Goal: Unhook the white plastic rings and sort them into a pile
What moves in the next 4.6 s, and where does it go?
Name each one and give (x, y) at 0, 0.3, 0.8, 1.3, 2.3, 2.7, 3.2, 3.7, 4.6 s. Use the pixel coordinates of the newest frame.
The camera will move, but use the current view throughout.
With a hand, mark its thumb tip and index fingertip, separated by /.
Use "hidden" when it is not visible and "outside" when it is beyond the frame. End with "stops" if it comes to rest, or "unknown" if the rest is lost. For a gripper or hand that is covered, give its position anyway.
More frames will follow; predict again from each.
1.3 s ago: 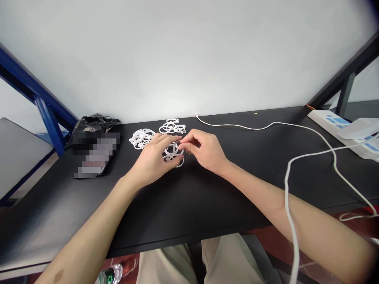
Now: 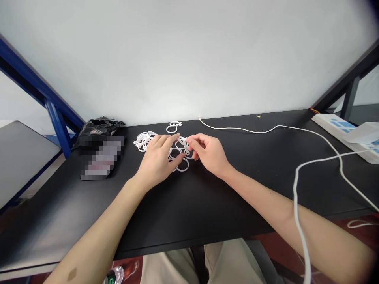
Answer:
white plastic ring: hidden hidden hidden (194, 170) (194, 170) (194, 170) (189, 166) (182, 152) hidden
left hand: (183, 153)/(181, 137) (184, 152)/(183, 138) (182, 151)/(178, 133) (179, 150)/(178, 137) (182, 155)/(184, 132) (185, 155)/(187, 141) (170, 146)/(169, 134) (184, 158)/(184, 143) (169, 147)/(167, 133)
right hand: (187, 139)/(187, 145) (186, 140)/(186, 150) (181, 150)/(178, 147) (187, 140)/(188, 145) (181, 147)/(183, 148) (185, 143)/(188, 148) (196, 170)/(199, 164) (188, 149)/(183, 147) (196, 142)/(197, 139)

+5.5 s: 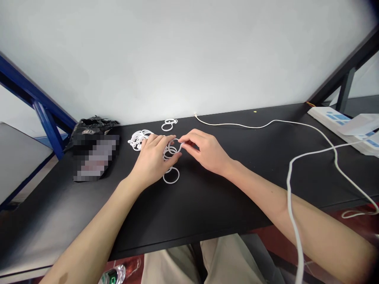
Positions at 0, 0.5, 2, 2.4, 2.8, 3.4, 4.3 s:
white plastic ring: (171, 121) (171, 121) (171, 121) (171, 121) (171, 121) (171, 121) (181, 132)
left hand: (178, 152)/(177, 139) (182, 157)/(181, 145) (168, 143)/(172, 140) (173, 145)/(176, 142) (181, 152)/(179, 138) (179, 153)/(178, 139) (170, 144)/(168, 136)
right hand: (184, 145)/(179, 144) (186, 144)/(181, 150) (184, 148)/(176, 142) (182, 150)/(181, 151) (183, 145)/(181, 147) (181, 146)/(179, 144) (184, 127)/(187, 133)

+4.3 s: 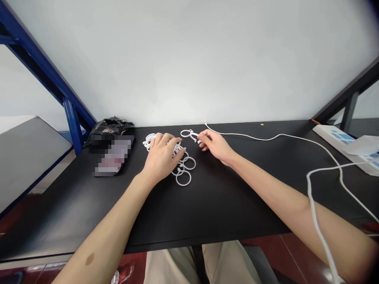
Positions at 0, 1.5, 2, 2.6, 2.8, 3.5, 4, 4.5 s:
white plastic ring: (186, 133) (186, 133) (186, 133) (186, 133) (188, 133) (198, 146) (211, 153) (209, 155)
white plastic ring: (195, 138) (198, 154) (197, 155) hidden hidden hidden hidden hidden
left hand: (184, 148)/(182, 141) (197, 162)/(198, 149) (197, 161)/(198, 151) (187, 154)/(185, 144) (186, 153)/(183, 143) (190, 154)/(190, 140) (196, 162)/(196, 148) (199, 166)/(195, 154)
right hand: (198, 134)/(199, 140) (201, 153)/(198, 156) (201, 154)/(198, 156) (196, 150)/(193, 144) (189, 140)/(187, 135) (196, 153)/(192, 149) (197, 150)/(196, 151) (196, 149)/(196, 155)

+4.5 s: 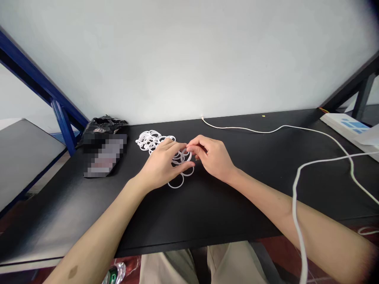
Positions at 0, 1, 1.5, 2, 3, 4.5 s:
pile of white plastic rings: (149, 140) (150, 138) (168, 143) (165, 141) (163, 137) (163, 137)
white plastic ring: (176, 181) (176, 181) (179, 155) hidden hidden hidden
left hand: (192, 163)/(188, 151) (176, 152)/(171, 137) (164, 136)/(164, 134) (164, 142)/(164, 136) (198, 165)/(197, 163) (172, 143)/(173, 144)
right hand: (188, 145)/(188, 152) (177, 166)/(178, 148) (180, 154)/(180, 142) (168, 147)/(176, 129) (197, 143)/(196, 139) (180, 152)/(180, 155)

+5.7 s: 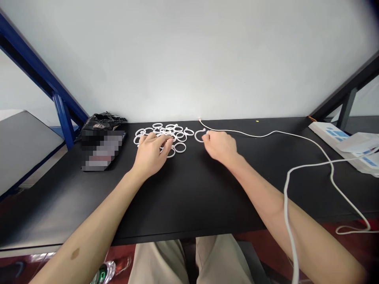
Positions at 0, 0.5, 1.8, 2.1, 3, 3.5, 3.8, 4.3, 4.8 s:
white plastic ring: (200, 136) (213, 138) stops
white plastic ring: (189, 132) (190, 132) (187, 139) (208, 137) (206, 134) stops
white plastic ring: hidden hidden hidden hidden (174, 147) (176, 142) (193, 138) (204, 136) (204, 136)
left hand: (171, 141)/(174, 143) (177, 147)/(178, 150) (172, 141)/(173, 142) (171, 144)/(172, 145) (172, 142)/(172, 138) (175, 143)/(174, 132) (170, 139)/(166, 133) (172, 145)/(173, 146) (176, 150)/(177, 147)
right hand: (206, 136)/(208, 145) (191, 141)/(188, 139) (187, 139)/(189, 150) (208, 132)/(214, 141) (178, 149)/(179, 150) (184, 148)/(179, 140) (200, 136)/(198, 133) (184, 146)/(184, 144) (183, 149)/(185, 150)

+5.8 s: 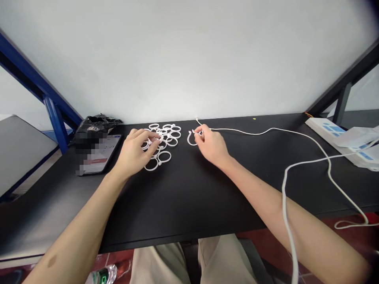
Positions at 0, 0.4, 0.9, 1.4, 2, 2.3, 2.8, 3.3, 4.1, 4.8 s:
white plastic ring: (164, 156) (164, 156) (168, 147) (172, 144) hidden hidden hidden hidden hidden hidden
white plastic ring: hidden hidden hidden hidden (159, 147) (169, 149) (171, 153) (187, 136) (191, 139) hidden
white plastic ring: (152, 164) (152, 164) (152, 164) (152, 164) (152, 164) (152, 164) (152, 164) (152, 164) (169, 155) (184, 136)
left hand: (160, 140)/(160, 137) (162, 143)/(165, 146) (167, 150)/(169, 149) (164, 143)/(161, 138) (162, 148)/(161, 151) (167, 149)/(169, 151) (169, 146)/(168, 151) (158, 147)/(160, 150) (166, 154)/(173, 150) (172, 151)/(171, 140)
right hand: (197, 135)/(195, 133) (174, 156)/(170, 154) (171, 147)/(174, 153) (176, 142)/(174, 152) (180, 147)/(178, 139) (171, 152)/(174, 154) (171, 151)/(175, 159) (190, 136)/(193, 144) (169, 157)/(179, 167) (183, 140)/(187, 148)

